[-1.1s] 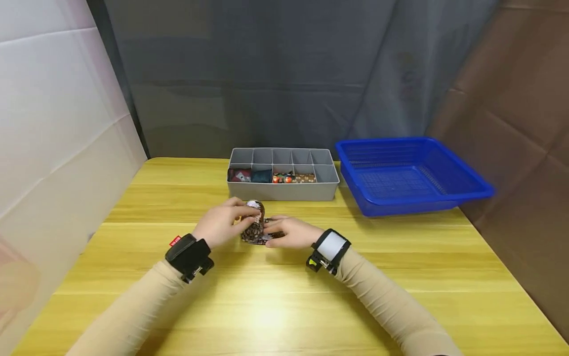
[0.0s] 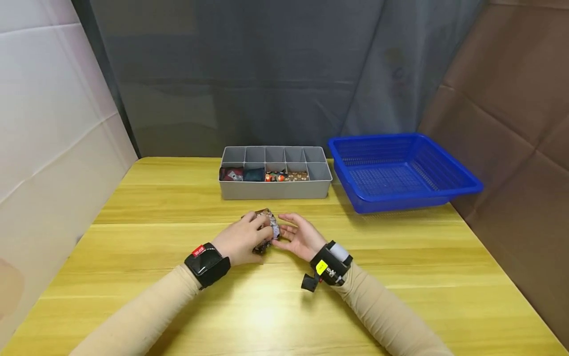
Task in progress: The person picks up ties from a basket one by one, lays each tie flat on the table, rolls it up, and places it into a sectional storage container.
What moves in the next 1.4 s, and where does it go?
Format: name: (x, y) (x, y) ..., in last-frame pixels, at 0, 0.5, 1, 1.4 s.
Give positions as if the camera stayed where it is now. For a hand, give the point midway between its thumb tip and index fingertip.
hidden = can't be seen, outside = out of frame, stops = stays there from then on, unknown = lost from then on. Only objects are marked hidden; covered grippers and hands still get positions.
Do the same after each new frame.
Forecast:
brown and white patterned tie: (268, 228) (260, 223) (259, 219) hidden
left hand: (273, 251) (265, 227) (265, 223) unknown

